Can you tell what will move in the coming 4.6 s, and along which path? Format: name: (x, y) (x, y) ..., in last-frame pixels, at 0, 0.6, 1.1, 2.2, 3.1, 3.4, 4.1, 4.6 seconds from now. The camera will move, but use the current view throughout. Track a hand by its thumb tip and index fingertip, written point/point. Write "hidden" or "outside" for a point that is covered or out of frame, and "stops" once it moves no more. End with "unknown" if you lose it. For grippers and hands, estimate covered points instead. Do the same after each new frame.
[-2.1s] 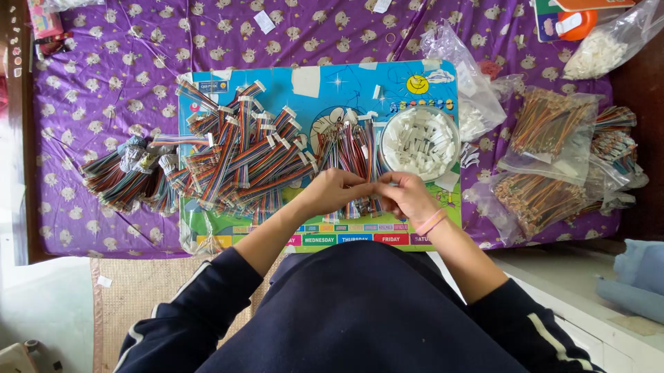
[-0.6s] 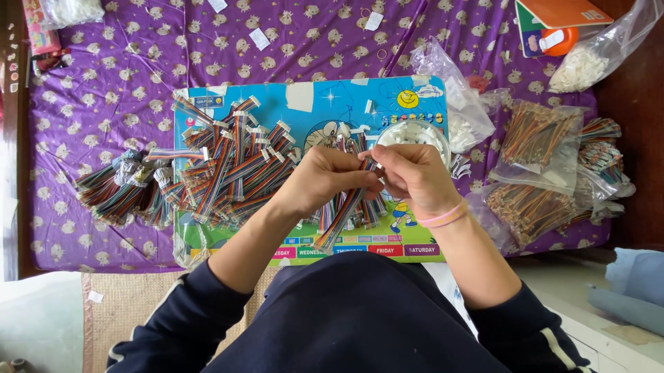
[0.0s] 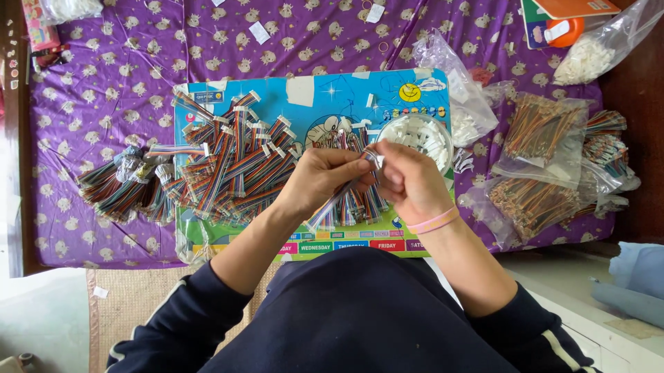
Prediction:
rainbow ribbon cable: (338, 195) (324, 204) (326, 214) (312, 206) (320, 193) (317, 198) (317, 206) (319, 207)
left hand: (368, 165)/(373, 170) (359, 181)/(363, 188) (362, 193)/(366, 200) (357, 200)/(360, 206) (354, 180)/(357, 190) (355, 178)/(361, 186) (361, 179)/(364, 187) (361, 183)/(356, 195)
right hand: (383, 144)/(368, 147) (374, 173)/(361, 159) (379, 181)/(362, 172) (377, 196)/(368, 186) (373, 186)/(370, 180) (375, 184)/(370, 180) (377, 189)/(369, 184) (373, 189)/(371, 183)

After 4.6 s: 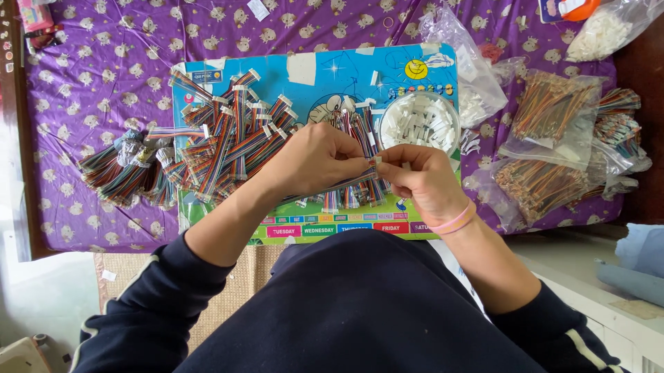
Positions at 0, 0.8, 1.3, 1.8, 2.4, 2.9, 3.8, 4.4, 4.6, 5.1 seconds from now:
rainbow ribbon cable: (322, 186) (320, 184) (319, 173) (314, 167) (313, 167) (264, 158) (259, 151) hidden hidden hidden
rainbow ribbon cable: hidden hidden hidden hidden hidden (375, 159) (354, 114) (342, 141) (349, 176) (351, 186)
left hand: (364, 162)/(359, 175) (366, 156)/(363, 164) (371, 162)/(374, 169) (364, 164)/(366, 178) (362, 160)/(352, 175) (292, 135)/(287, 131) (370, 165)/(373, 174) (328, 84)/(340, 84) (377, 131)/(381, 140) (388, 148)/(387, 164)
right hand: (377, 168)/(375, 163) (376, 170)/(372, 165) (384, 166)/(379, 159) (375, 168)/(376, 165) (371, 161)/(372, 158) (369, 188)/(386, 201) (367, 182)/(367, 184) (359, 198)/(360, 203) (394, 142)/(385, 152) (386, 131)/(376, 130)

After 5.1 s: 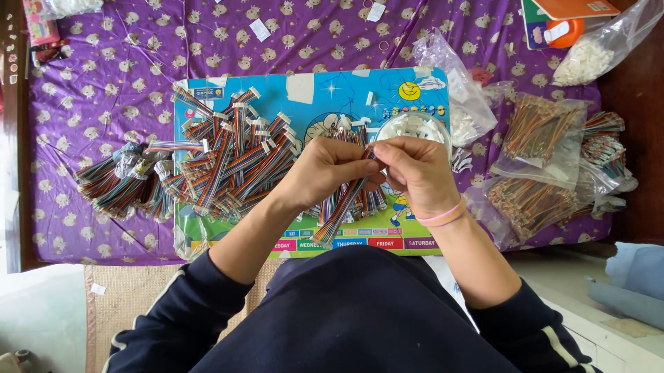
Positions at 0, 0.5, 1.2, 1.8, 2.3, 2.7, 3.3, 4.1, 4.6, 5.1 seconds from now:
rainbow ribbon cable: (345, 201) (346, 204) (334, 188) (324, 200) (320, 199) (314, 197) (314, 195) (313, 188) (315, 186) (318, 185)
left hand: (381, 166)/(380, 180) (384, 167)/(380, 183) (368, 161)/(371, 163) (364, 184)/(368, 183) (366, 188)/(368, 189) (359, 196)/(362, 195) (358, 193)/(360, 194) (359, 187)/(356, 196) (355, 178)/(358, 193) (357, 183)/(359, 198)
right hand: (379, 149)/(370, 148) (365, 148)/(359, 145) (380, 144)/(367, 144) (373, 180)/(365, 168) (371, 188)/(366, 180) (379, 186)/(370, 175) (377, 186)/(369, 175) (365, 184)/(361, 180) (367, 181)/(366, 176) (367, 185)/(367, 181)

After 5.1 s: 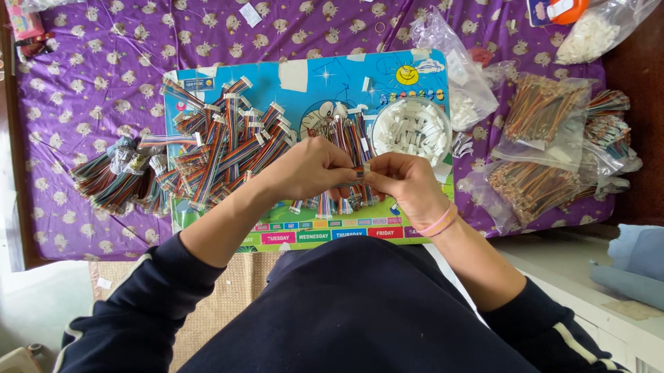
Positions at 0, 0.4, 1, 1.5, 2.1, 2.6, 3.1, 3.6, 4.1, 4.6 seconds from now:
rainbow ribbon cable: (311, 179) (307, 176) (306, 179) (301, 167) (306, 175) (248, 155) stops
rainbow ribbon cable: hidden hidden hidden hidden hidden (367, 158) (365, 153) (351, 117) (339, 144) (345, 190)
small white connector housing: (366, 170) (369, 166) (366, 168) (370, 162) (366, 165) (330, 152) (293, 139) stops
left hand: (352, 175)/(355, 190) (356, 167)/(357, 186) (353, 170)/(345, 184) (357, 171)/(353, 165) (350, 165)/(354, 165) (307, 153)/(303, 147) (366, 178)/(369, 184) (366, 169)/(364, 181) (328, 92)/(337, 96) (378, 155)/(380, 160)
right hand: (364, 175)/(364, 171) (370, 171)/(370, 166) (365, 169)/(366, 167) (372, 164)/(370, 163) (368, 167)/(367, 167) (359, 198)/(377, 199) (371, 181)/(370, 187) (366, 183)/(367, 193) (364, 200)/(372, 211) (375, 132)/(368, 136)

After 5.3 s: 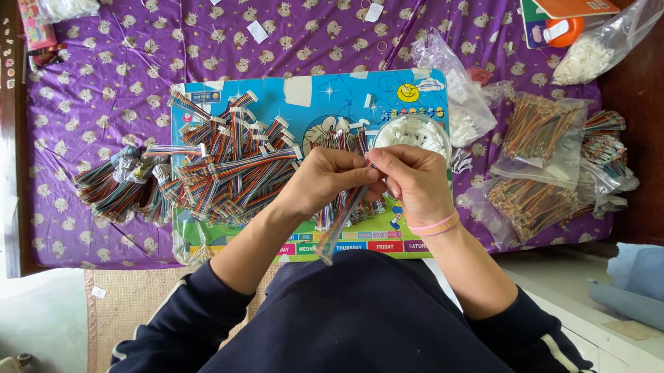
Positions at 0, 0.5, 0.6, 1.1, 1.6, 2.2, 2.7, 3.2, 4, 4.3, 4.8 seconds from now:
rainbow ribbon cable: (345, 210) (326, 210) (326, 216) (325, 214) (317, 222) (312, 221) (311, 216) (313, 214) (311, 210) stops
left hand: (383, 176)/(382, 183) (365, 190)/(370, 196) (368, 203)/(370, 207) (366, 200)/(370, 204) (361, 210)/(364, 211) (359, 216)/(360, 216) (357, 212)/(360, 214) (359, 211)/(360, 213) (356, 208)/(357, 214) (358, 204)/(360, 212) (355, 202)/(357, 216)
right hand: (375, 151)/(371, 153) (378, 183)/(370, 159) (374, 180)/(371, 170) (377, 192)/(372, 185) (376, 200)/(368, 193) (381, 202)/(370, 190) (379, 204)/(370, 194) (375, 203)/(371, 196) (373, 200)/(369, 195) (368, 198)/(367, 192) (365, 201)/(364, 196)

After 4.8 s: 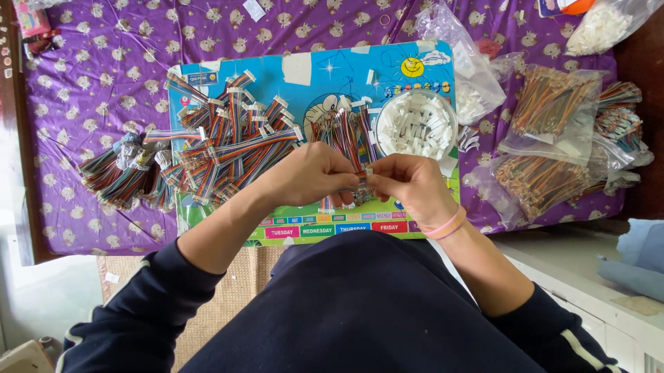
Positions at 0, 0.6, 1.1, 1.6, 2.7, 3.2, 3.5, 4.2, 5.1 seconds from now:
rainbow ribbon cable: (311, 184) (316, 178) (310, 176) (310, 180) (238, 152) stops
rainbow ribbon cable: hidden hidden hidden hidden (364, 137) (344, 117) (360, 92) (336, 117) (345, 189)
small white connector housing: (368, 174) (373, 168) (365, 162) (364, 164) (259, 114) stops
left hand: (357, 180)/(359, 194) (362, 169)/(362, 189) (356, 164)/(350, 182) (354, 170)/(345, 182) (378, 170)/(382, 166) (357, 151)/(374, 146) (354, 153)/(336, 124) (360, 141)/(366, 147) (373, 148)/(375, 151)
right hand: (367, 180)/(367, 174) (370, 173)/(370, 168) (365, 167)/(365, 161) (365, 168)/(365, 163) (423, 88)/(413, 106) (369, 143)/(359, 155) (364, 158)/(358, 158) (355, 178)/(365, 186) (378, 121)/(369, 135)

